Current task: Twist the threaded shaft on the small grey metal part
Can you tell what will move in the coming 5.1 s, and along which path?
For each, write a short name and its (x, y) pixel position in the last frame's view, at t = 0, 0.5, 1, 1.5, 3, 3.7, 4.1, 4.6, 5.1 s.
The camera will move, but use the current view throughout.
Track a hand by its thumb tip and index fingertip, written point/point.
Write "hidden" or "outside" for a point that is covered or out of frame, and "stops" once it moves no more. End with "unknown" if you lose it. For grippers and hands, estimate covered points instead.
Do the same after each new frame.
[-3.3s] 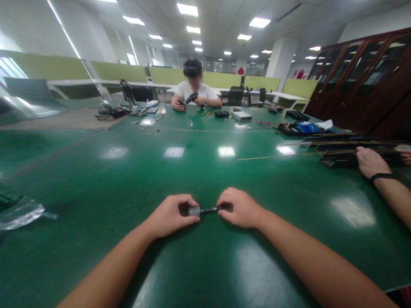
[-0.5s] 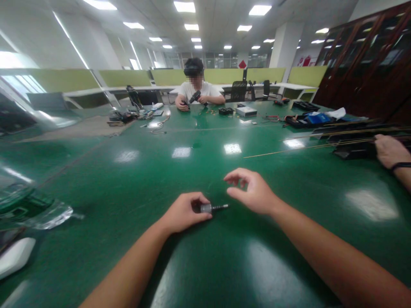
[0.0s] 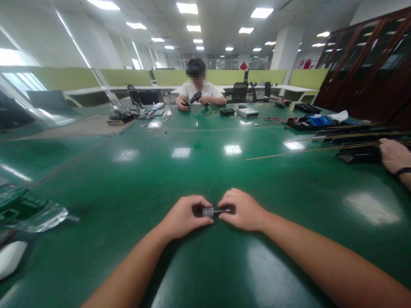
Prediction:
right hand: (221, 217)/(219, 210) (222, 216)/(221, 212) (222, 216)/(221, 212) (223, 217)/(222, 212) (225, 216)/(224, 214) (227, 216)/(226, 214) (228, 215)/(228, 213) stops

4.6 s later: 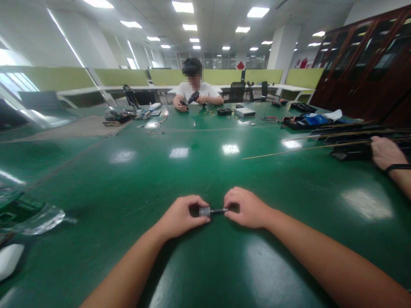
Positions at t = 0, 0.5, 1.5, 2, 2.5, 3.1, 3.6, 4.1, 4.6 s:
right hand: (226, 214)/(226, 212) (228, 214)/(227, 212) (233, 213)/(231, 211) (237, 207)/(235, 207) (220, 218)/(220, 215) (218, 215)/(215, 211) stops

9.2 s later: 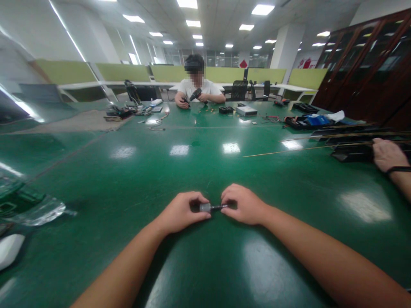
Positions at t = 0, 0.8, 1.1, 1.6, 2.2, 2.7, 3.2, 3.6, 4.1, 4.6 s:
right hand: (223, 211)/(223, 208) (225, 211)/(225, 209) (225, 210)/(225, 209) (227, 210)/(226, 209) (227, 210)/(227, 209) (228, 210)/(228, 209) (230, 209)/(229, 209) (231, 209)/(230, 208) (237, 205)/(235, 204) (218, 212)/(218, 210)

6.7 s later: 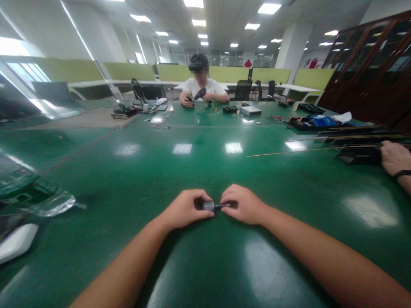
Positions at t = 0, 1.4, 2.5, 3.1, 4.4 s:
left hand: (213, 215)/(211, 206) (213, 215)/(211, 207) (211, 211)/(208, 204) (212, 207)/(211, 204) (210, 204)/(212, 200)

